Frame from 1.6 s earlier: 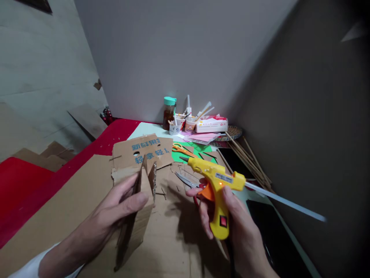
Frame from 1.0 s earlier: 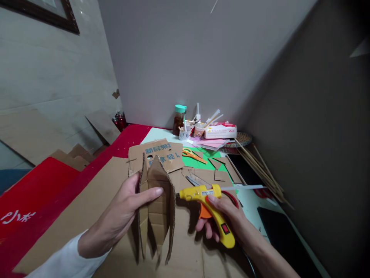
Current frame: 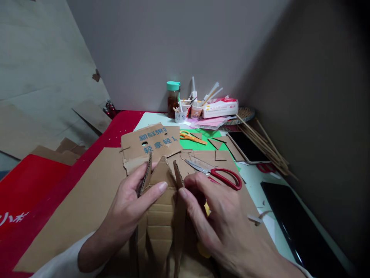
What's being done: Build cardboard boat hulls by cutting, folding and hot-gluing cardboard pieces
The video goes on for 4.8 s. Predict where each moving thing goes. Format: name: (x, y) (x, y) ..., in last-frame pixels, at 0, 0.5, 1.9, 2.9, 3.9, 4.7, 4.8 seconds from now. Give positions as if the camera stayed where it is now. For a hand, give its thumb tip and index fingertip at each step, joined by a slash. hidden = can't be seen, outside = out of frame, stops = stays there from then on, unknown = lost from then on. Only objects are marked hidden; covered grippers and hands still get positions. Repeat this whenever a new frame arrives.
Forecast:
folded cardboard boat hull: (161, 220) (168, 219) (170, 219) (167, 225) (169, 235) (170, 242) (170, 242)
left hand: (170, 178)/(164, 163) (168, 181)/(169, 172) (169, 185)/(168, 194) (171, 186)/(169, 199) (172, 193)/(169, 210) (168, 195)/(171, 208) (168, 194)/(172, 206)
right hand: (185, 191)/(184, 198) (191, 187)/(186, 192) (196, 199)/(184, 201) (197, 200)/(191, 210) (184, 199)/(188, 213) (185, 204)/(179, 211) (185, 202)/(179, 209)

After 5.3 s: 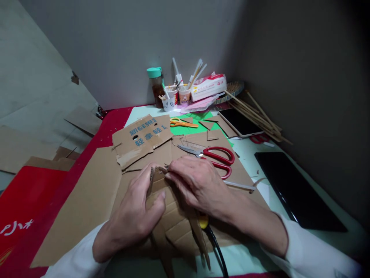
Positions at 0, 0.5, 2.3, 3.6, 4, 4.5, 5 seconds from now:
folded cardboard boat hull: (172, 218) (165, 202) (149, 203) (158, 218) (154, 220) (158, 221) (158, 202)
left hand: (163, 187)/(166, 174) (151, 170)/(145, 162) (145, 195)/(152, 193) (161, 178)/(169, 173) (164, 178)/(173, 172) (167, 178)/(176, 175) (146, 160)/(143, 156)
right hand: (168, 176)/(172, 184) (163, 178)/(163, 167) (180, 194)/(154, 190) (169, 174)/(167, 177) (168, 172)/(165, 174) (168, 176)/(167, 180) (164, 173)/(163, 171)

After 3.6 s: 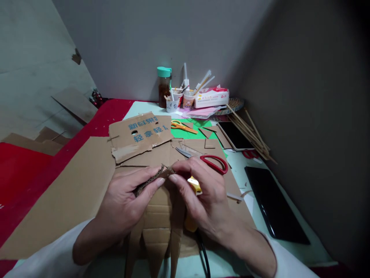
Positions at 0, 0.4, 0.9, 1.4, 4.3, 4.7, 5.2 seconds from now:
folded cardboard boat hull: (158, 218) (153, 219) (156, 221) (157, 201) (189, 180) (184, 183) (179, 195)
left hand: (163, 178)/(171, 174) (166, 178)/(175, 174) (168, 179)/(177, 177) (151, 159)/(147, 153) unknown
right hand: (174, 175)/(171, 179) (172, 174)/(168, 174) (172, 178)/(170, 181) (168, 173)/(165, 172) (198, 145)/(189, 153) (193, 153)/(185, 148) (185, 157)/(183, 159)

